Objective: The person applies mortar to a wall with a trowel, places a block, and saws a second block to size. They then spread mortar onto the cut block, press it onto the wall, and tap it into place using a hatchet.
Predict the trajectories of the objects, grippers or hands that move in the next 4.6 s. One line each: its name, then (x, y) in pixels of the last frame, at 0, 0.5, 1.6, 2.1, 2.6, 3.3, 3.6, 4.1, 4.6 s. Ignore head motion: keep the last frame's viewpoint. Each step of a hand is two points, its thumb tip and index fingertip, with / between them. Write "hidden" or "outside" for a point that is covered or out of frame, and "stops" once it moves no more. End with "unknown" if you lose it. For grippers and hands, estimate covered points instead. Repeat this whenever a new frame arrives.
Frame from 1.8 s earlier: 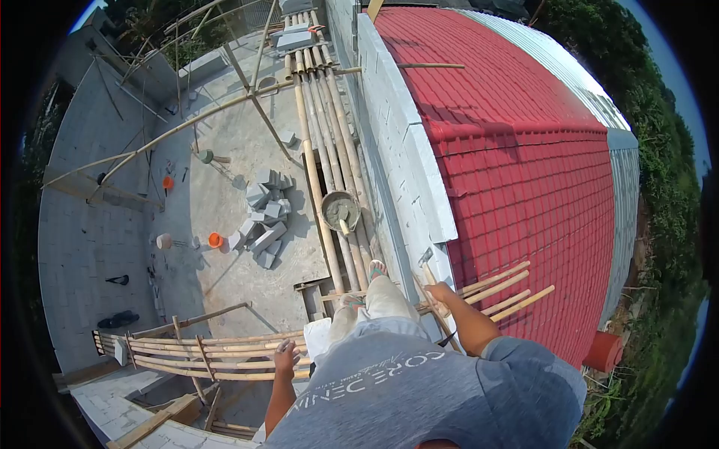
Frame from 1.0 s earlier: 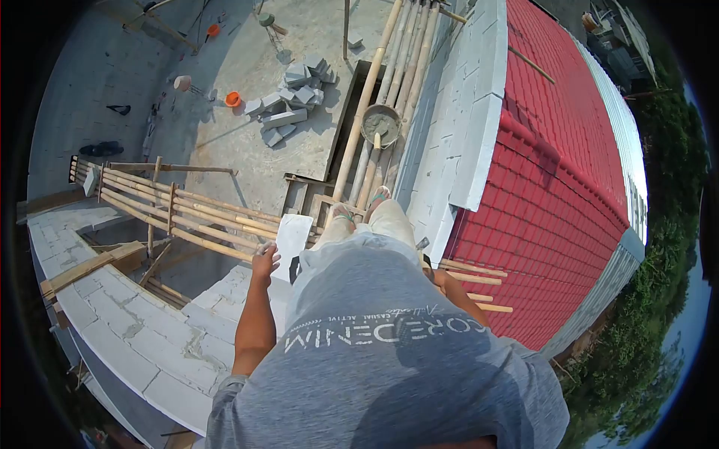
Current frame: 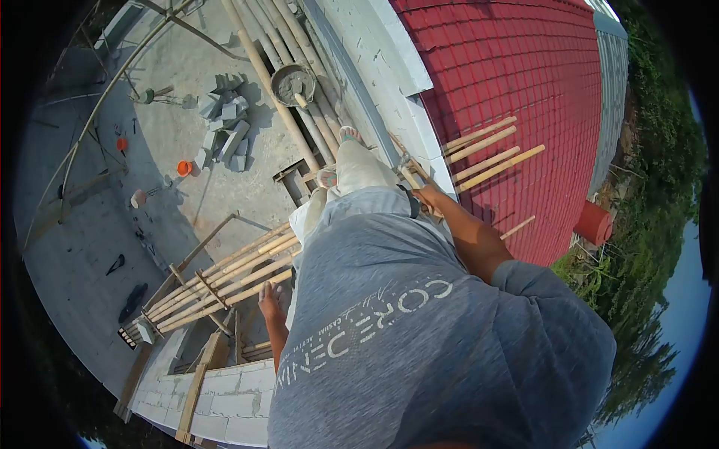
hatchet with wooden handle: (411, 180) (408, 197) (415, 164) (414, 162) (415, 122) (414, 55) (415, 58) stops
left hand: (273, 279)/(267, 274) (255, 254)/(253, 250) (290, 265)/(288, 262) (278, 256)/(277, 253) (290, 269)/(288, 266) (261, 294)/(259, 294) (266, 285)/(262, 285) (275, 261)/(271, 259) (254, 256)/(252, 255)
right hand: (407, 190)/(416, 198) (407, 210)/(416, 217) (411, 174)/(418, 183) (407, 172)/(411, 180) (414, 151)/(432, 138) (415, 72)/(427, 63) (418, 77)/(427, 63) (398, 130)/(419, 126) (405, 137)/(410, 133)

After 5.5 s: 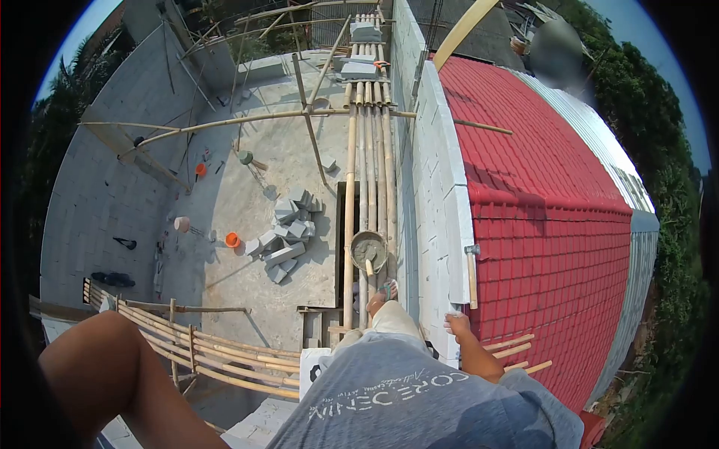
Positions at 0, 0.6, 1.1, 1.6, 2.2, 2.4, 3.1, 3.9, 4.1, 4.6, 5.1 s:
right hand: (445, 312)/(446, 311) (443, 326)/(444, 324) (434, 343)/(434, 343) (455, 281)/(455, 281) (454, 286)/(453, 287) (452, 275)/(453, 276) (449, 181)/(451, 182) (431, 159)/(433, 163) (430, 147)/(432, 150) (432, 120)/(434, 124) (428, 98)/(429, 102)

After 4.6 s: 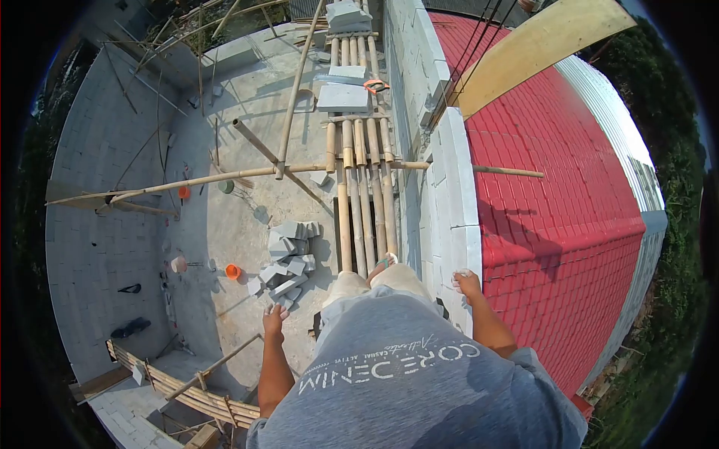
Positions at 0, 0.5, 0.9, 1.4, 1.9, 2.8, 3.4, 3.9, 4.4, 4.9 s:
left hand: (279, 299)/(273, 300) (296, 295)/(291, 299) (280, 224)/(275, 230) (256, 215)/(252, 223) (308, 240)/(310, 255) (329, 234)/(332, 252) (325, 218)/(327, 236) (289, 226)/(290, 242) (299, 146)/(297, 163) (335, 104)/(334, 118)
right hand: (453, 270)/(455, 268) (452, 231)/(454, 229) (441, 176)/(443, 176) (421, 165)/(423, 168) (383, 103)/(382, 105) (377, 94)/(380, 98) (366, 86)/(368, 88) (381, 99)/(382, 102) (379, 101)/(382, 101) (375, 92)/(386, 90)

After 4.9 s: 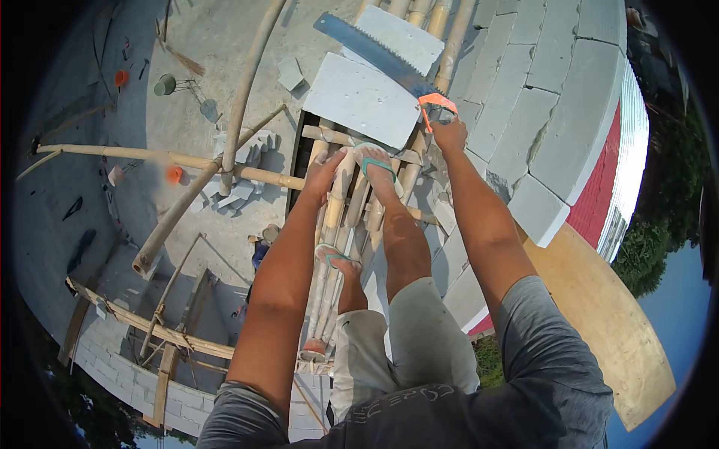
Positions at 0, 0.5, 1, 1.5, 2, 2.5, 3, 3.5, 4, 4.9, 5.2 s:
hand saw with orange handle: (393, 66) (395, 70) (434, 80) (419, 132) (270, 153) (93, 250) (134, 297) (205, 299) (205, 331) (246, 329) (260, 326)
white rectangular concrete block: (363, 99) (361, 101) (358, 104) (267, 237) (264, 369) (322, 405) (374, 377) (383, 380) (387, 379) (400, 386) (401, 383)
left hand: (341, 149)/(329, 151) (352, 106)/(353, 109) (364, 108)/(341, 119) (265, 233)/(262, 230) (260, 369)/(269, 359) (335, 402)/(328, 407) (398, 376)/(395, 381) (399, 377)/(402, 379) (397, 377)/(407, 376) (403, 387)/(419, 384) (404, 386)/(423, 382)
right hand: (431, 121)/(451, 118) (422, 120)/(434, 119) (450, 158)/(452, 169) (454, 204)/(454, 214) (392, 252)/(401, 269) (237, 345)/(256, 348) (212, 356)/(223, 341) (252, 347)/(259, 328) (224, 372)/(233, 378) (245, 360)/(247, 364) (251, 356)/(254, 362)

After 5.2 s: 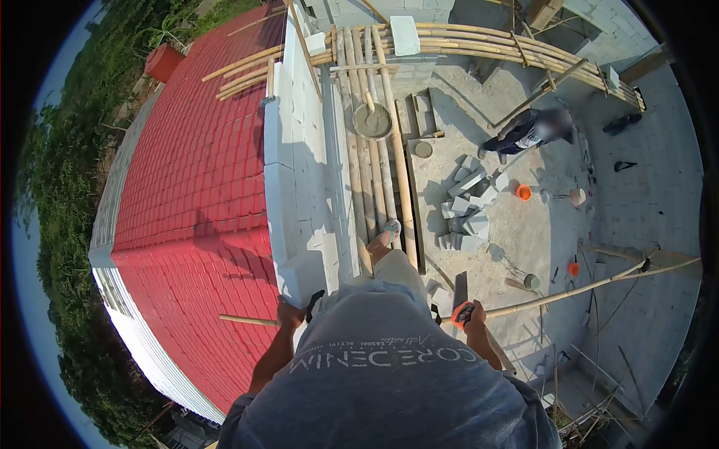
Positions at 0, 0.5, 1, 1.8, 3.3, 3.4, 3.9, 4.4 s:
hand saw with orange handle: (461, 300) (477, 244) (473, 188) (451, 118) (444, 11) outside (421, 8) (380, 25)
white rectangular concrete block: (301, 278) (295, 253) (296, 221) (281, 163) (297, 6) outside outside outside
left hand: (312, 305)/(283, 296) (312, 282)/(275, 277) (312, 256)/(284, 250) (298, 204)/(275, 208) (292, 38)/(279, 41) (294, 30)/(282, 32) outside outside
right hand: (475, 296)/(473, 304) (485, 245)/(485, 253) (485, 196)/(485, 209) (456, 119)/(457, 130) (444, 16)/(444, 22) (441, 2)/(439, 3) (417, 9)/(410, 9) (383, 27)/(375, 24)

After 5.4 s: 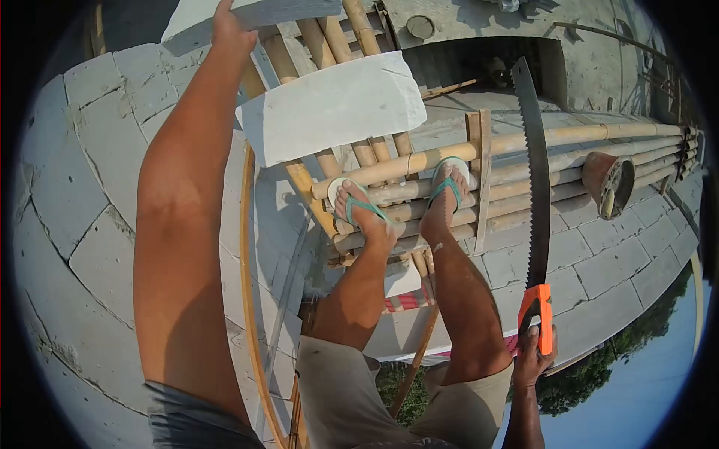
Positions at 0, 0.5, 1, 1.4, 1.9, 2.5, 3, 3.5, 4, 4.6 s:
hand saw with orange handle: (539, 208) (519, 190) (444, 118) (423, 126) (423, 127) (460, 187) (453, 161) (425, 61) (423, 60) (464, 108)
white rectangular concrete block: (249, 13) (280, 51) (218, 86) stops
white concrete block with chipped end: (334, 108) (334, 108) (327, 110) (330, 111) (327, 108) (319, 114) (319, 114) (329, 108) (331, 109) (313, 113)
left hand: outside (253, 38)/(258, 46) (254, 134)/(260, 142) (260, 135)/(262, 150) (261, 132)/(258, 141) (295, 258)/(297, 247) (261, 197)/(262, 200) (264, 127)/(247, 136) (281, 129)/(261, 135) (278, 262)/(258, 244)
right hand: (534, 326)/(532, 332) (531, 291)/(530, 301) (474, 158)/(480, 178) (454, 172)/(453, 181) (448, 179)/(447, 180) (474, 271)/(480, 249) (465, 232)/(470, 221) (418, 78)/(427, 80) (418, 75)/(427, 77) (482, 193)/(487, 193)

